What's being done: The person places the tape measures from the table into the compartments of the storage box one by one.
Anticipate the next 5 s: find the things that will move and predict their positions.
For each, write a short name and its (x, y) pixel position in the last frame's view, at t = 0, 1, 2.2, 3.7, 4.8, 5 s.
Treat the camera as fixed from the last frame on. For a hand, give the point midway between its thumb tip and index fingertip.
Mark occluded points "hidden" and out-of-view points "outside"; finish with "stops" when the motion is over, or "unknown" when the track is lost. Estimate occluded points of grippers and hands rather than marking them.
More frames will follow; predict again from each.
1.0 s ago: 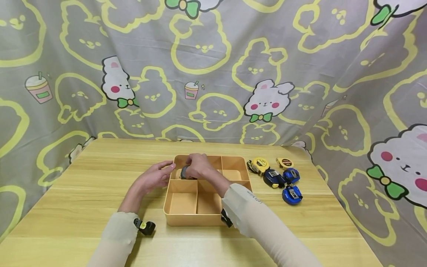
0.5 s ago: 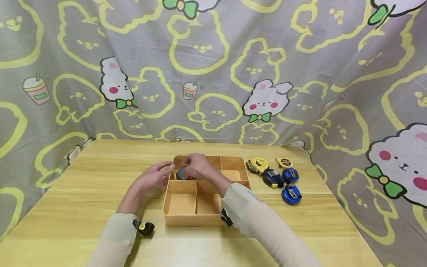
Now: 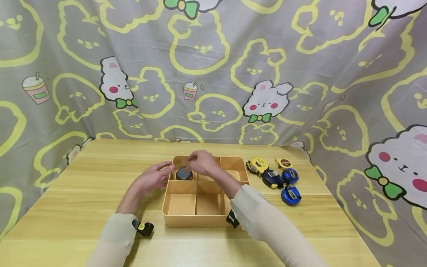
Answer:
right hand: (185, 166) (222, 157) (261, 155) (259, 164) stops

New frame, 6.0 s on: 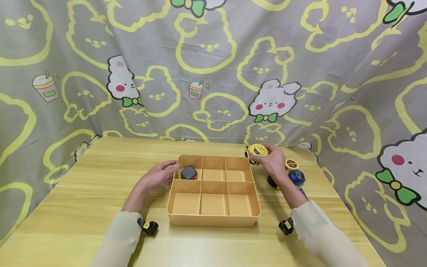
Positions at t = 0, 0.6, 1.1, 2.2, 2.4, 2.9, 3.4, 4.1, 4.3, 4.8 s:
large yellow tape measure: (258, 152) (242, 153) (229, 158) (197, 175) (193, 179) (187, 187) (184, 191) (184, 192) stops
right hand: (258, 150) (239, 152) (226, 157) (192, 176) (187, 180) (180, 188) (179, 192) (180, 193) stops

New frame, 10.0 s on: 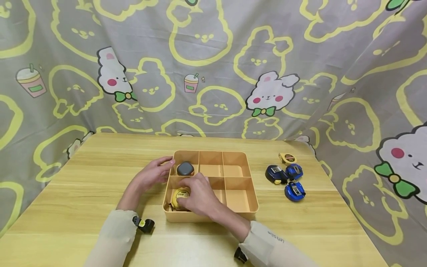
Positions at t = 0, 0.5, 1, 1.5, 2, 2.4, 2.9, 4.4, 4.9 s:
right hand: (177, 195) (177, 191) (179, 188) (187, 181) (218, 161) (243, 151) (265, 150) (277, 166) (275, 172)

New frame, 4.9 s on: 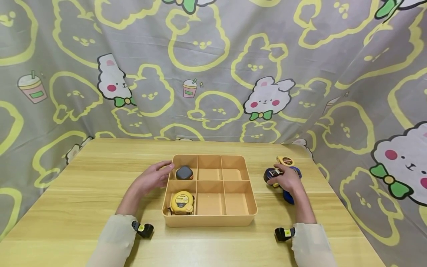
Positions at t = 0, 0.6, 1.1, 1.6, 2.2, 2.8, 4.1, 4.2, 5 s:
dark navy and yellow tape measure: (273, 177) (273, 176) (268, 174) stops
right hand: (273, 175) (273, 175) (267, 174) (262, 173) stops

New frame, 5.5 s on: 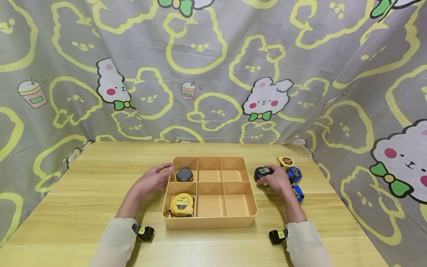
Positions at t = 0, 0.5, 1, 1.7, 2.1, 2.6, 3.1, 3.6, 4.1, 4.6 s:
dark navy and yellow tape measure: (264, 174) (263, 173) (264, 172) (263, 171) (263, 170) (262, 168) (262, 165) (258, 161) (253, 155) (244, 155)
right hand: (263, 175) (263, 173) (263, 172) (263, 171) (262, 170) (262, 169) (262, 165) (258, 160) (252, 156) (241, 156)

